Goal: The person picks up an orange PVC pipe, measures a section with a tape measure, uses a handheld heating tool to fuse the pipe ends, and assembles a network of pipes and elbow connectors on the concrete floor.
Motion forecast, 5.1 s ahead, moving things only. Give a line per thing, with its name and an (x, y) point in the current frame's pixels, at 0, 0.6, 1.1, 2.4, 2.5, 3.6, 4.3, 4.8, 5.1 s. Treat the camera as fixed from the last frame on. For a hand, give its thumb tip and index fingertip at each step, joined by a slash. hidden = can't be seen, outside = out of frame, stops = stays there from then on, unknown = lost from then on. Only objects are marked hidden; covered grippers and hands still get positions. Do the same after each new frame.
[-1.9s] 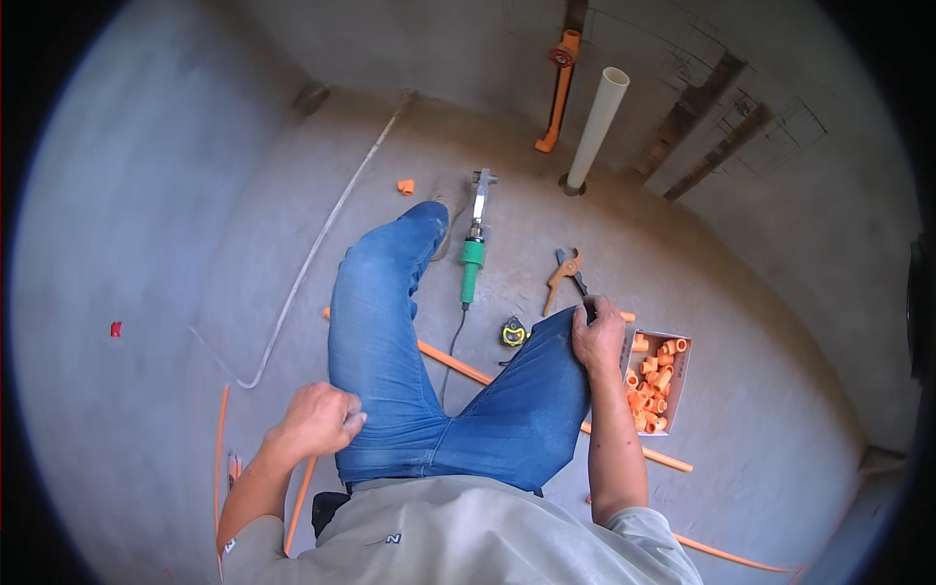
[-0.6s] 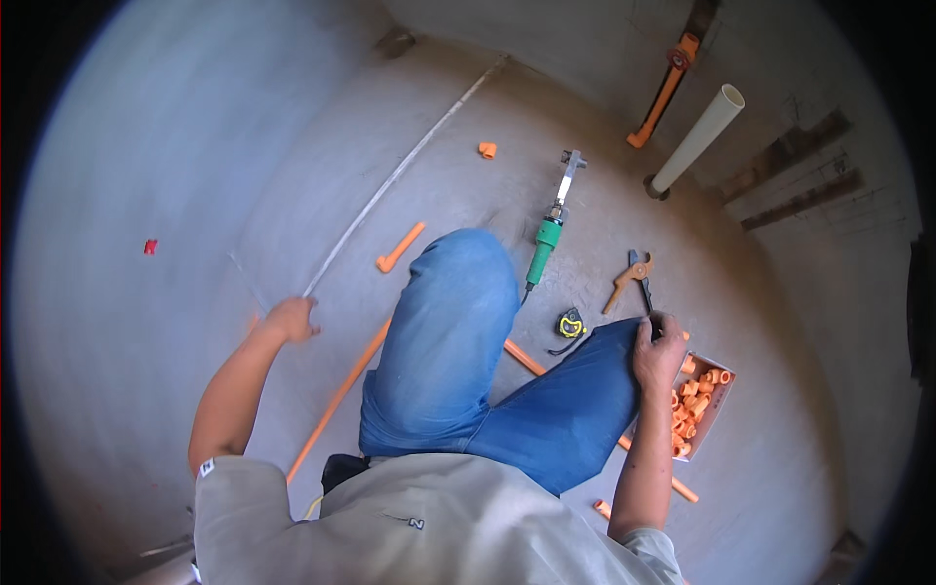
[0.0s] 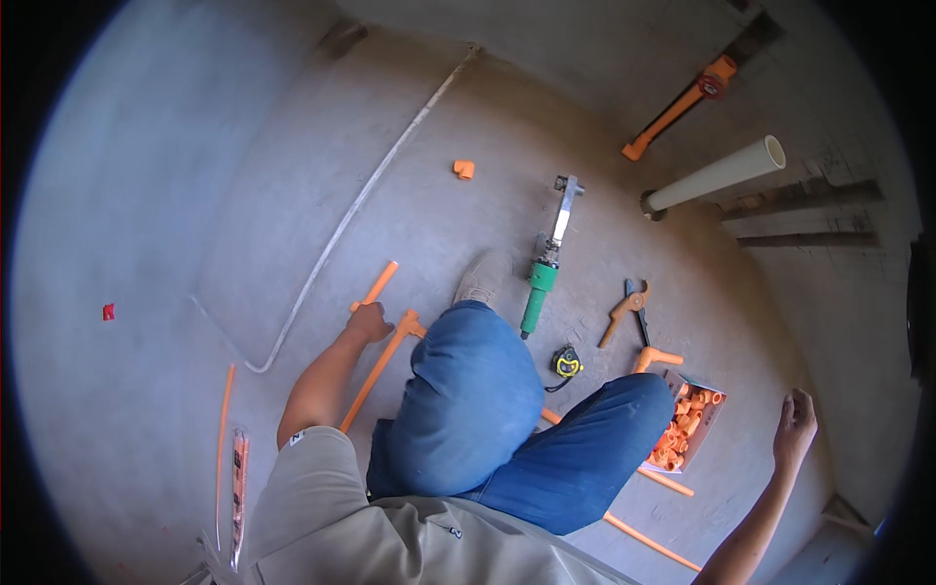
short orange pipe with one elbow: (376, 288) (372, 292) (371, 248) (660, 347) (655, 344) (675, 286) (644, 281) (608, 263) (626, 255)
left hand: (391, 327)/(379, 309) (361, 305)/(350, 305) (355, 245)/(337, 227) (732, 294)/(735, 283) (718, 288)/(726, 274) (689, 292)/(696, 233) (618, 348)/(627, 313) (630, 295)/(606, 292) (654, 271)/(636, 284)
right hand: (791, 395)/(796, 387) (726, 378)/(727, 369) (623, 340)/(632, 322) (544, 332)/(552, 315) (544, 333)/(552, 316) (610, 310)/(581, 314) (602, 324)/(609, 306) (582, 367)/(623, 314) (575, 348)/(598, 322)

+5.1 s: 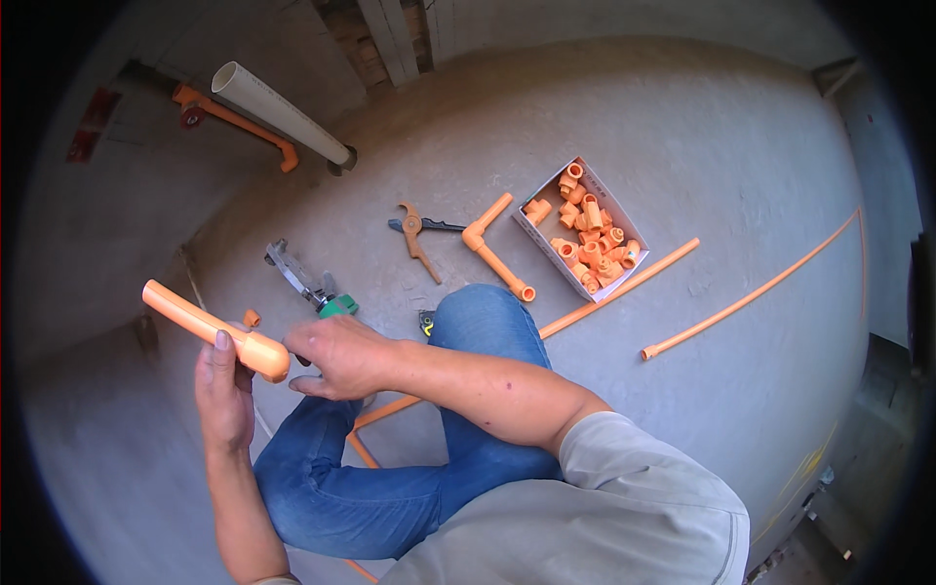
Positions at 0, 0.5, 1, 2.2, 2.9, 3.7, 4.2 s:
short orange pipe with one elbow: (216, 332) (234, 333) (244, 288) (337, 208) (394, 263) (460, 308) (466, 308)
orange tee fitting: hidden hidden hidden (591, 213) (591, 213) (576, 217) (565, 219)
left hand: (212, 330)/(241, 329) (231, 341)/(255, 310) (245, 290)/(270, 268) (336, 223)/(356, 222) (401, 277)/(406, 276) (472, 309)/(466, 319) (413, 216)/(412, 224)
right hand: (298, 389)/(292, 354) (323, 372)/(322, 351) (354, 372)/(351, 347) (494, 370)/(472, 369) (568, 298)/(578, 288) (563, 207)/(565, 206) (559, 224)/(577, 205)

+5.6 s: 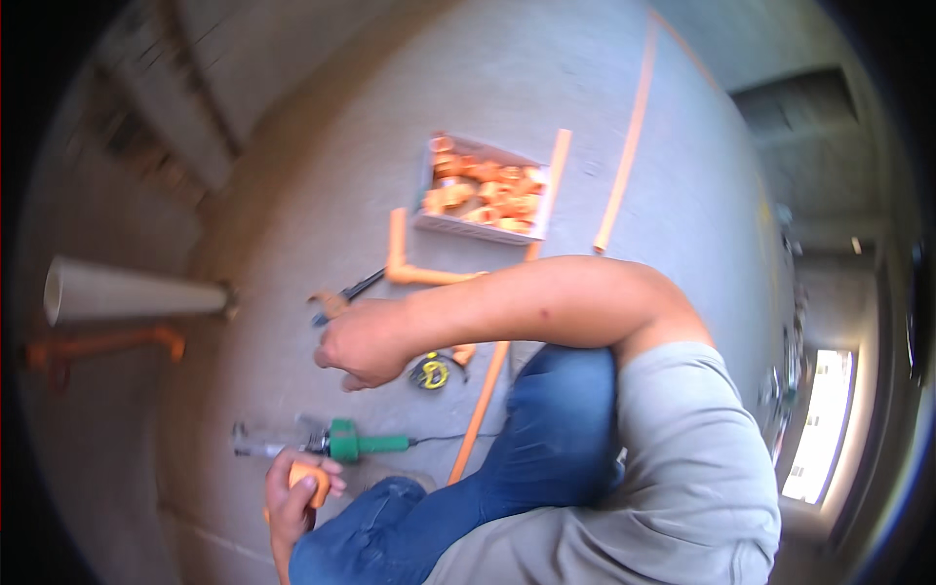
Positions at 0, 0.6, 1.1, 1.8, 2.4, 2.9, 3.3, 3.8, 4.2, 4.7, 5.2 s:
orange and black pipe cutter: (336, 301) (336, 301) (336, 301) (336, 301) (336, 301) (336, 301) (336, 301) (349, 307) (286, 290) (614, 242) (761, 456)
orange tee fitting: (306, 483) (342, 464) (334, 454) (322, 438) (318, 498) (318, 494) (308, 500) (309, 503) (309, 503) hidden hidden
left hand: (310, 471)/(317, 465) (361, 470)/(362, 466) (363, 459)/(368, 458) (348, 429)/(346, 429) (317, 497)/(311, 498) (324, 490)/(304, 491) (310, 496)/(291, 496) outside (363, 572)/(343, 557) (409, 531)/(387, 518) (814, 287)/(783, 277)
right hand: (364, 382)/(351, 357) (604, 298)/(609, 301) (574, 275)/(570, 271) (564, 232)/(567, 221) (435, 207)/(427, 191) (433, 272)/(429, 253) (409, 311)/(391, 272) (377, 305)/(363, 278) (318, 310)/(313, 289) (629, 271)/(608, 238) (756, 473)/(744, 470)

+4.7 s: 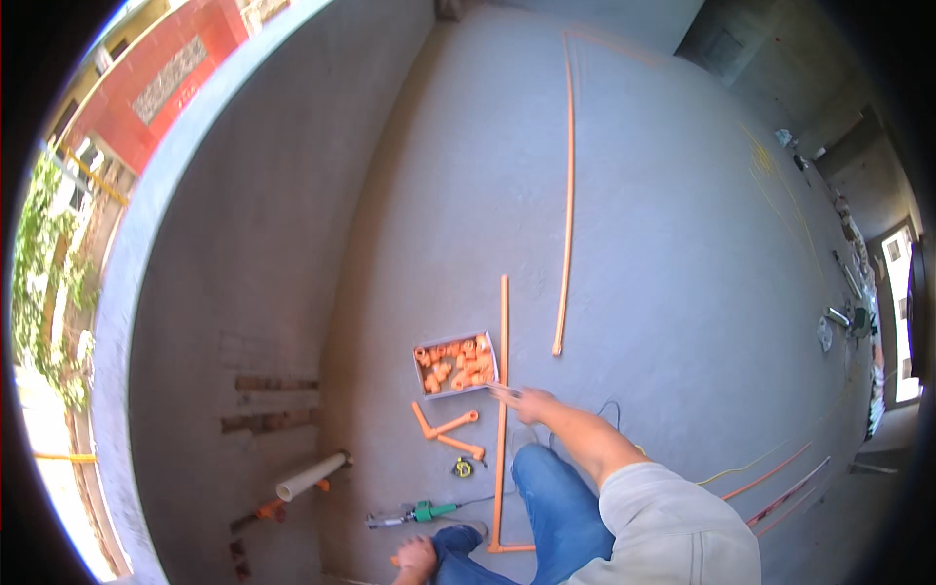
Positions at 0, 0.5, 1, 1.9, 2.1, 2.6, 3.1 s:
orange and black pipe cutter: (509, 396) (712, 479) (703, 442) (729, 260) (724, 214) (714, 119) (691, 93)
left hand: (435, 541)/(430, 538) (550, 444)/(538, 438) (486, 369)/(473, 369) (604, 81)/(598, 84) (620, 67)/(614, 70) (604, 54)/(598, 59) (606, 14)/(602, 16)
right hand: (522, 409)/(513, 388) (706, 494)/(704, 490) (690, 451)/(693, 456) (718, 264)/(716, 269) (723, 215)/(723, 230) (707, 120)/(709, 126) (684, 92)/(686, 96)

